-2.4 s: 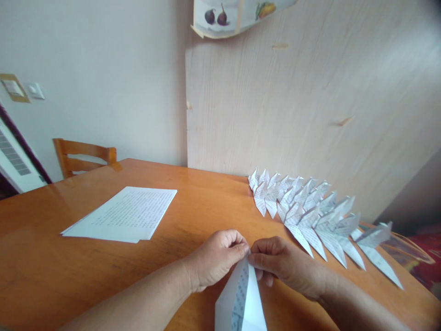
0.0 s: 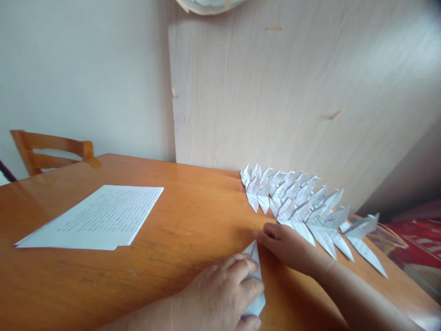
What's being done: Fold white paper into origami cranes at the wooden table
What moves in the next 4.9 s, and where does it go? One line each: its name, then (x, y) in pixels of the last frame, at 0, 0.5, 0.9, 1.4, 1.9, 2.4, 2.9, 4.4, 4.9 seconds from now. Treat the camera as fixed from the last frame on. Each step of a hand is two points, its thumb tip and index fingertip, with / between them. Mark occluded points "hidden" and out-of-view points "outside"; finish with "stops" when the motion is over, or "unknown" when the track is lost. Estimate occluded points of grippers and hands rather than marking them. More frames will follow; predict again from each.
partly folded white paper crane: (252, 278) (252, 279) (251, 277) (251, 281) (251, 280) (244, 283) (246, 289) stops
left hand: (259, 328)/(267, 294) (259, 329)/(266, 293) (260, 330)/(266, 289) (262, 327)/(266, 287) (263, 327)/(258, 302) (249, 326)/(250, 303) (252, 329)/(255, 315) (248, 323)/(248, 324) (248, 328)/(248, 330)
right hand: (255, 234)/(270, 246) (255, 239)/(267, 246) (257, 234)/(269, 244) (245, 239)/(253, 211) (241, 240)/(249, 214) (242, 241)/(250, 215) (247, 226)/(249, 209) (236, 213)/(237, 200) (254, 200)/(253, 192)

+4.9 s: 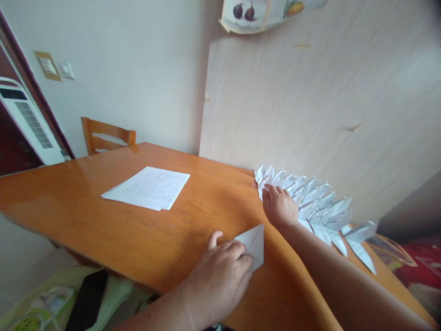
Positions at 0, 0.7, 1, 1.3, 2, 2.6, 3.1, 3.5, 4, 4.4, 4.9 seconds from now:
partly folded white paper crane: (251, 248) (250, 253) (251, 251) (251, 248) (250, 251) (252, 249) (248, 243) (242, 248) (242, 249) (243, 248) (242, 244)
left hand: (250, 271)/(250, 274) (250, 271)/(252, 272) (250, 271)/(252, 271) (248, 269)/(250, 274) (250, 271)/(253, 271) (251, 272)/(254, 273) (245, 259)/(252, 240) (230, 254)/(241, 234) (231, 261)/(243, 241) (231, 263)/(242, 236) (228, 264)/(235, 226)
right hand: (265, 192)/(264, 187) (245, 209)/(245, 198) (249, 201)/(250, 195) (254, 195)/(254, 191) (247, 208)/(246, 198) (276, 204)/(271, 204) (262, 233)/(252, 231) (252, 247)/(244, 239) (251, 249)/(245, 243) (260, 238)/(251, 235) (258, 233)/(256, 236)

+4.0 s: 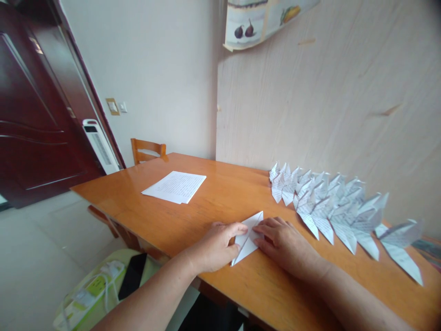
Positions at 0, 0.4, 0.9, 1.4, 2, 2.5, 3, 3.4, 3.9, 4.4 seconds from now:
partly folded white paper crane: (247, 238) (249, 237) (248, 234) (246, 235) (245, 231) (242, 228) (222, 259) (200, 325) outside outside
left hand: (236, 246)/(249, 231) (236, 248)/(247, 226) (233, 248)/(241, 216) (241, 231)/(236, 210) (229, 212)/(229, 205) (224, 216)/(236, 210) (207, 248)/(216, 235) (181, 303)/(192, 293) outside/(184, 320) outside
right hand: (256, 238)/(252, 234) (266, 230)/(258, 227) (265, 225)/(264, 229) (260, 222)/(264, 227) (262, 216)/(263, 222) (261, 222)/(259, 224) (246, 243)/(238, 234) (213, 298)/(221, 313) outside outside

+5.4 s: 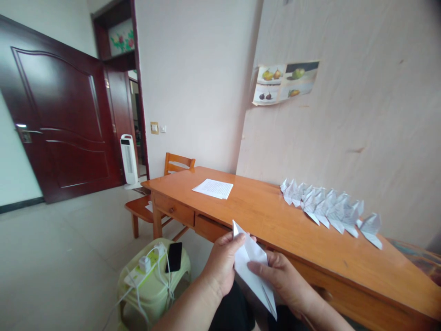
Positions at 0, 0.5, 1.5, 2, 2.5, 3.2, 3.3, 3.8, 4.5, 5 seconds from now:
partly folded white paper crane: (252, 267) (251, 270) (250, 262) (249, 258) (243, 244) (240, 245) (240, 245) (240, 248) (247, 240) (251, 240)
left hand: (246, 234)/(248, 235) (238, 228)/(241, 230) (242, 233)/(246, 235) (241, 231)/(244, 231) (237, 237)/(241, 232) (234, 247)/(240, 238) (234, 248)/(240, 238) (234, 249)/(240, 242) (240, 243)/(225, 214) (252, 253)/(258, 251)
right hand: (250, 264)/(247, 270) (250, 269)/(246, 276) (259, 248)/(258, 262) (258, 249)/(257, 260) (256, 254)/(252, 255) (261, 259)/(254, 258) (262, 260)/(255, 258) (262, 261)/(253, 253) (264, 256)/(258, 254) (266, 256)/(260, 252)

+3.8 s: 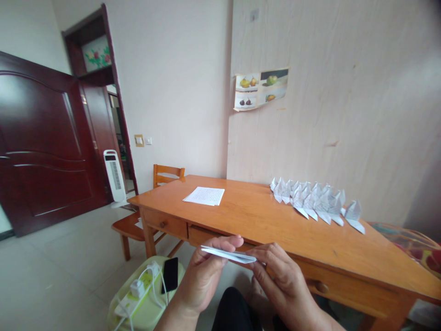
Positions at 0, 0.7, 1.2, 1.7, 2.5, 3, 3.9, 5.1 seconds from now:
partly folded white paper crane: (232, 256) (239, 247) (243, 245) (244, 245) (243, 247) (245, 249) (247, 259) (244, 255)
left hand: (226, 258)/(231, 250) (231, 251)/(215, 223) (245, 259)/(250, 256) (244, 257)/(252, 257) (247, 259)/(251, 263) (244, 259)/(249, 265) (241, 261)/(246, 265) (234, 249)/(210, 219)
right hand: (255, 265)/(246, 259) (257, 260)/(251, 259) (259, 259)/(253, 256) (260, 261)/(255, 259) (258, 264)/(253, 261) (256, 265)/(250, 263) (253, 268)/(247, 266) (261, 258)/(258, 261)

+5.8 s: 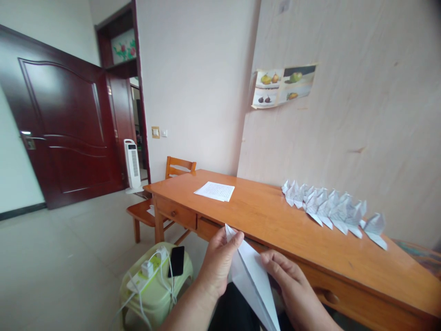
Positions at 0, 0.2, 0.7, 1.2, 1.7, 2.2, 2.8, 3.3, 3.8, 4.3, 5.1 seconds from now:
partly folded white paper crane: (251, 274) (251, 274) (250, 272) (255, 261) (261, 273) (269, 267) (268, 263) (272, 253) (271, 255) (272, 259) (266, 269)
left hand: (243, 234)/(241, 233) (244, 233)/(241, 234) (240, 224)/(240, 235) (250, 242)/(254, 251) (262, 255)/(265, 263) (267, 262)/(266, 263) (263, 258)/(266, 257) (263, 260)/(267, 263) (257, 260)/(264, 253) (254, 264)/(261, 251) (260, 257)/(257, 256)
right hand: (264, 259)/(260, 269) (254, 269)/(244, 277) (250, 277)/(247, 292) (253, 267)/(252, 284) (266, 248)/(260, 255) (279, 241)/(278, 252) (281, 240)/(279, 249) (287, 242)/(278, 241) (288, 255)/(284, 255) (289, 257)/(285, 257) (278, 247)/(272, 254)

